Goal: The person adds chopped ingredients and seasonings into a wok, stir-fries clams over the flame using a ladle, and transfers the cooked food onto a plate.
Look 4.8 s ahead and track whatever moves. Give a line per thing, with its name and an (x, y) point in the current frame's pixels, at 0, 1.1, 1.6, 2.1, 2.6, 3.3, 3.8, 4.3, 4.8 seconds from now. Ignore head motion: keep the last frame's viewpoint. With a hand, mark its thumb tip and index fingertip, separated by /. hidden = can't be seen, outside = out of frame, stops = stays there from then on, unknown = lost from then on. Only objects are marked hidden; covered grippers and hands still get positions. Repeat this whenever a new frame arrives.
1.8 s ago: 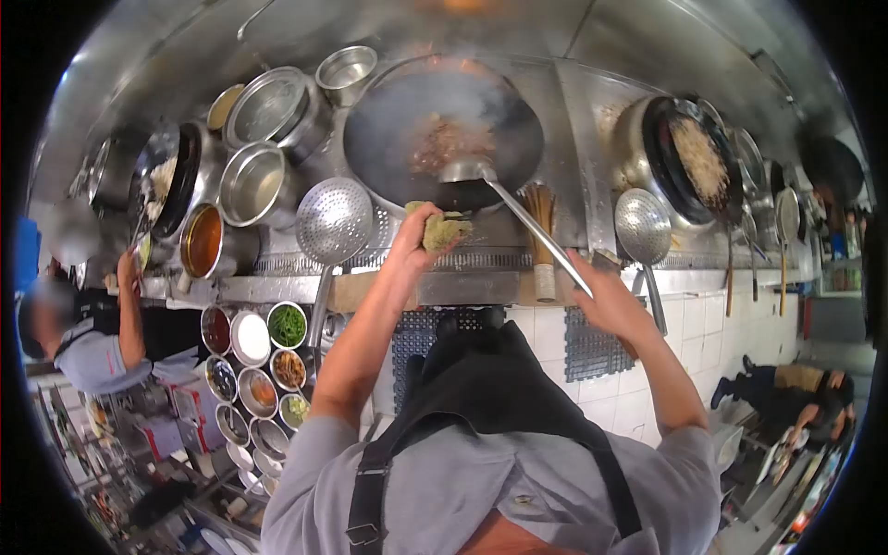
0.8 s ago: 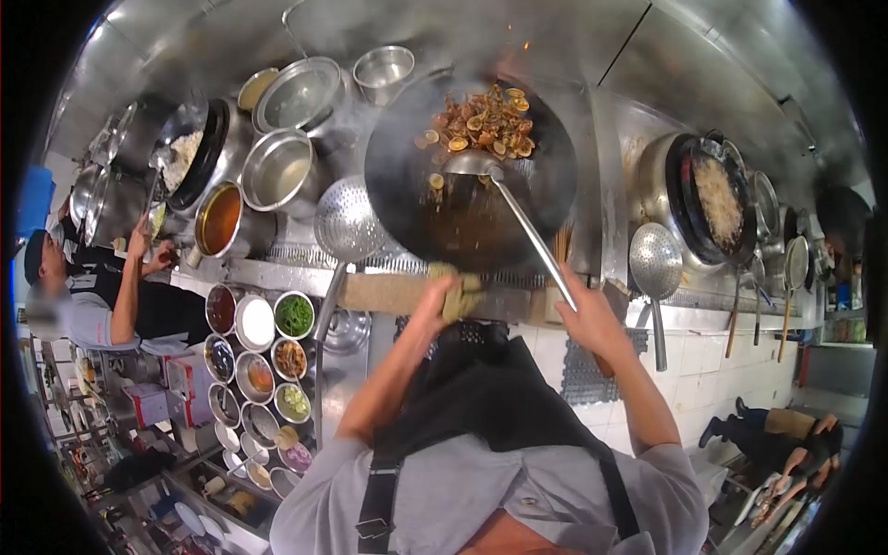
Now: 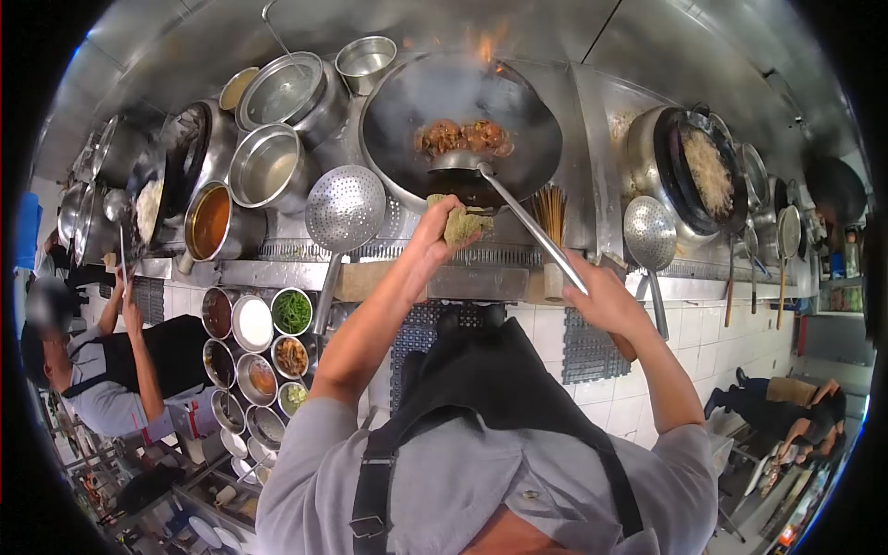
black wok: (462, 130) (460, 131) (469, 144) (444, 175) (471, 291) outside outside outside outside
long-handled metal ladle: (529, 225) (527, 203) (487, 220) (498, 259) (562, 330) (508, 550) outside outside outside
olive green cloth: (462, 225) (451, 228) (446, 258) (433, 298) (486, 407) (544, 550) outside outside outside
stir-fried clams: (463, 137) (454, 126) (466, 145) (435, 199) (478, 316) outside outside outside outside
left hand: (462, 203)/(468, 203) (448, 215)/(453, 210) (446, 240)/(447, 232) (436, 282)/(442, 273) (490, 399)/(482, 379) (536, 553)/(525, 548) outside outside outside
right hand: (567, 288)/(566, 245) (538, 267)/(549, 234) (481, 235)/(482, 244) (527, 295)/(507, 287) (622, 366)/(597, 353) (559, 543)/(540, 538) outside outside outside

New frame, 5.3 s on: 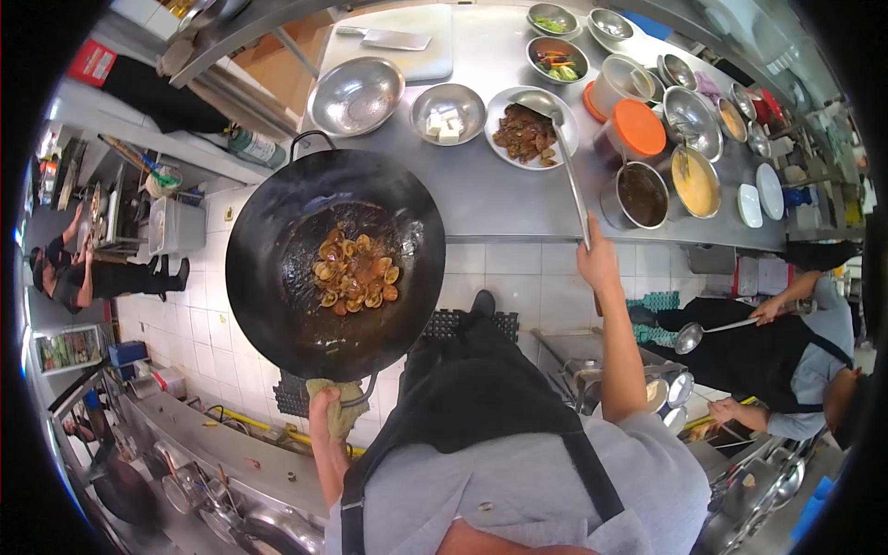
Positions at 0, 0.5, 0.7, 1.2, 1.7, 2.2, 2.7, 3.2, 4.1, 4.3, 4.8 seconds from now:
black wok: (334, 265) (318, 300) (309, 322) (317, 350) (397, 263) (395, 283) (355, 297) (334, 347) (394, 202) (397, 200) (422, 136)
long-handled metal ladle: (576, 191) (440, 293) (400, 334) (383, 419) (556, 306) (579, 191) (492, 321) (409, 438) (586, 180) (589, 173) (517, 167)
olive green cloth: (343, 407) (340, 413) (336, 424) (338, 446) (380, 398) (384, 414) (371, 411) (346, 439) (382, 355) (383, 358) (395, 283)
stir-fried clams: (355, 272) (344, 297) (340, 314) (329, 373) (461, 173) (537, 130) stops
left hand: (333, 391)/(340, 370) (333, 404)/(335, 386) (329, 414)/(329, 399) (329, 435)/(328, 423) (373, 388)/(384, 362) (379, 399)/(383, 378) (367, 399)/(365, 383) (341, 429)/(341, 414) (373, 339)/(377, 312) (373, 341)/(376, 314) (394, 264)/(394, 245)
right hand: (585, 246)/(591, 215) (483, 364)/(478, 326) (434, 391)/(426, 358) (440, 457)/(419, 440) (595, 395)/(572, 350) (580, 246)/(592, 212) (514, 377)/(512, 342) (460, 482)/(442, 463) (592, 242)/(594, 211) (598, 231)/(604, 196) (576, 241)/(567, 200)

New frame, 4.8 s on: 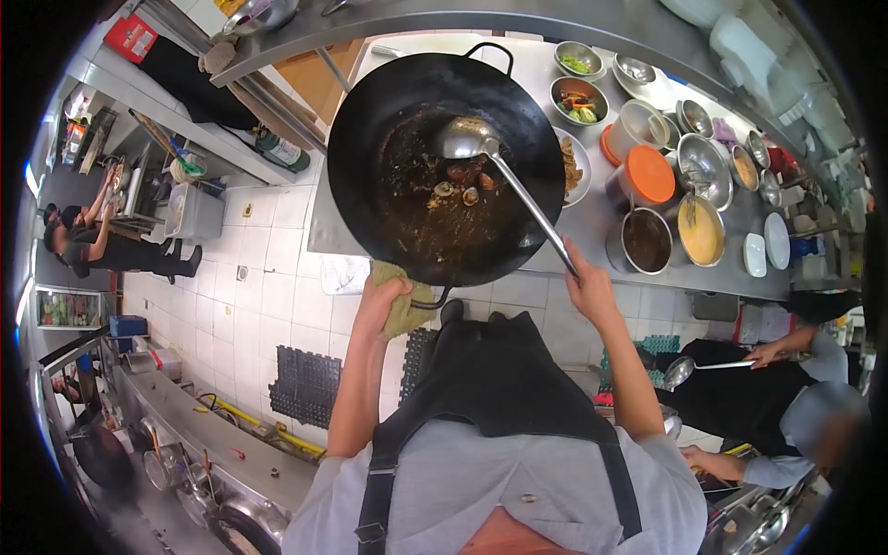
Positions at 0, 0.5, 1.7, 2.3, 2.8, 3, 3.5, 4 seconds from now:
black wok: (445, 169) (472, 123) (472, 109) (467, 103) (460, 101) (460, 104) (437, 132) (472, 456)
long-handled metal ladle: (530, 205) (519, 181) (527, 135) (568, 179) (525, 142) (546, 190) (569, 300) (472, 499)
olive green cloth: (405, 302) (417, 226) (426, 208) (430, 201) (414, 188) (417, 197) (365, 232) (362, 416)
left hand: (406, 285)/(408, 267) (420, 210)/(423, 194) (427, 190)/(428, 175) (429, 180)/(430, 165) (420, 170)/(420, 158) (419, 175)/(419, 164) (370, 217)/(376, 204) (374, 425)/(389, 418)
right hand: (578, 281)/(573, 241) (576, 257)/(567, 214) (575, 221)/(568, 178) (595, 247)/(596, 205) (581, 231)/(575, 187) (580, 260)/(578, 219) (561, 373)/(579, 347) (417, 513)/(430, 514)

